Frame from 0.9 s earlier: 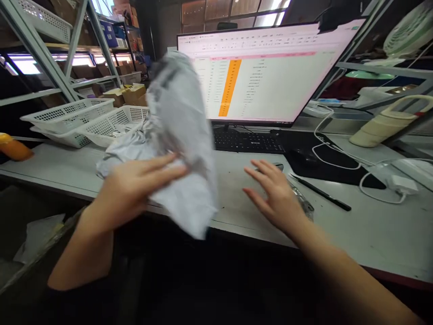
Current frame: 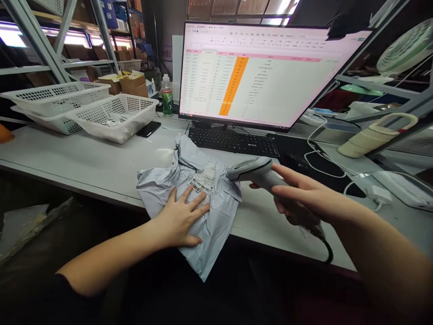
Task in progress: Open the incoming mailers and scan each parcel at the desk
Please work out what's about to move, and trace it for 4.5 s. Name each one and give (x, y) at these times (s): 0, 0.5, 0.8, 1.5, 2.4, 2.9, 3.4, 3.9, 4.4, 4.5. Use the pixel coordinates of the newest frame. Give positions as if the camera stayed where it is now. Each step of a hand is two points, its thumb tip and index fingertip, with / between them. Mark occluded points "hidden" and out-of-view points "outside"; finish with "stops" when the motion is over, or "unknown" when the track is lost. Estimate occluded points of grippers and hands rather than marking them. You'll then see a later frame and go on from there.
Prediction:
gray poly mailer: (193, 203) (188, 199) (188, 201) (185, 198) (180, 177) (172, 174) (169, 170) (165, 177) (173, 192) (171, 189)
gray handheld barcode scanner: (267, 179) (245, 195) (252, 194) (227, 184) (263, 171) stops
black utility knife: (330, 208) (330, 208) (330, 208) (330, 208) (330, 208) (330, 208) (330, 208) (285, 180) (237, 148) (212, 153)
left hand: (201, 242)/(210, 206) (201, 246)/(212, 209) (207, 222)/(208, 194) (207, 257)/(212, 217) (162, 211)/(181, 198) (196, 202)/(210, 189) (187, 198)/(205, 184) (128, 192)/(139, 194) (159, 175)/(163, 166) (156, 172)/(157, 166)
right hand: (268, 188)/(257, 165) (255, 216)/(234, 173) (259, 214)/(240, 168) (243, 202)/(219, 172) (251, 170)/(250, 161) (267, 159)/(262, 152) (260, 150)/(256, 144) unknown

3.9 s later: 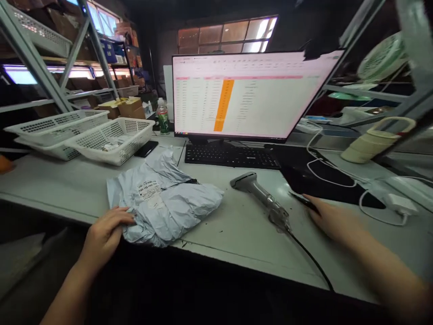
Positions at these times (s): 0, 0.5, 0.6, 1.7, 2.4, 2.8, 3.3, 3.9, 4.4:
gray poly mailer: (162, 200) (170, 218) (170, 212) (184, 234) (190, 230) (195, 239) (188, 245) (176, 238) (147, 234)
black utility knife: (293, 198) (234, 167) (208, 174) (176, 189) (195, 168) (199, 171) (213, 173) (222, 200) (233, 231)
left hand: (123, 222)/(134, 223) (155, 200)/(158, 189) (153, 195)/(154, 188) (146, 177)/(148, 182) (165, 194)/(160, 184) (155, 188)/(159, 190) (145, 188)/(135, 205) (137, 195)/(127, 203) (85, 187)/(93, 179)

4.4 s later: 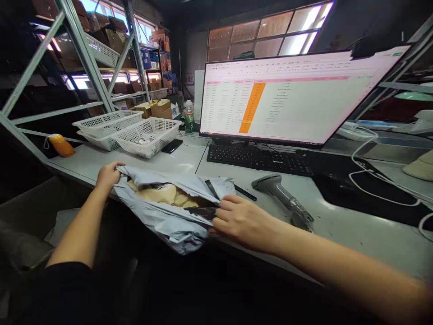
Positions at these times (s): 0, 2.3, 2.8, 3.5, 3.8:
gray poly mailer: (173, 212) (201, 158) (164, 166) (110, 197) (82, 213)
yellow padded mailer: (164, 195) (264, 96) (291, 92) (187, 178) (179, 181)
left hand: (127, 170)/(132, 165) (156, 162)/(163, 164) (130, 169)/(132, 168) unknown
right hand: (206, 220)/(218, 221) (248, 129)/(253, 118) (285, 119)/(296, 108) (209, 169)/(206, 164) (207, 174)/(204, 168)

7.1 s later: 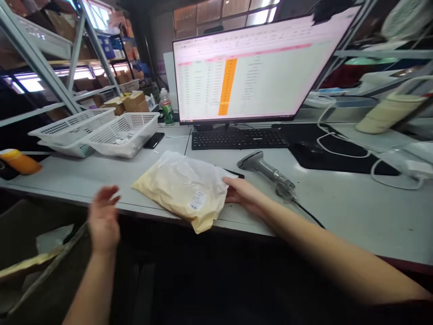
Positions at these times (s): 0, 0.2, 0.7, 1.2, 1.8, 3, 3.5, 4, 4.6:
gray handheld barcode scanner: (265, 172) (265, 172) (267, 170) (277, 181) (277, 204) (286, 184) stops
white and yellow plastic pouch: (184, 188) (183, 184) (193, 183) (186, 183) (185, 186) (189, 185) (188, 188) (154, 176) (158, 206)
left hand: (114, 211)/(105, 195) (209, 235)/(214, 209) (205, 225)/(212, 223) (218, 221)/(219, 221) (217, 226)/(221, 223) (195, 205)/(200, 199) (199, 206)/(201, 195) (154, 205)/(156, 180) (108, 222)/(108, 210)
right hand: (220, 178)/(216, 186) (221, 181)/(224, 195) (253, 163)/(259, 145) (270, 188)/(259, 171) (282, 218)/(265, 181) (267, 143)/(260, 136) (205, 160)/(209, 161) (171, 212)/(163, 209) (200, 239)/(194, 240)

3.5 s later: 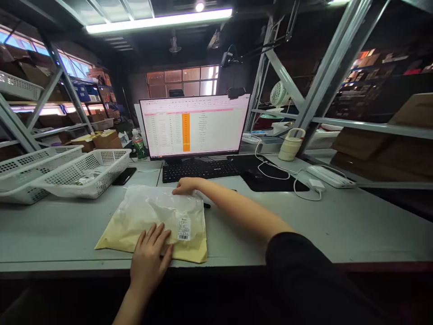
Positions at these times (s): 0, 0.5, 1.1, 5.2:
white and yellow plastic pouch: (157, 224) (114, 218) (122, 253) outside
left hand: (169, 244)/(170, 230) (114, 253)/(119, 221) (49, 293)/(52, 274) unknown
right hand: (173, 193)/(177, 193) (129, 258)/(121, 257) (168, 287)/(162, 289) outside

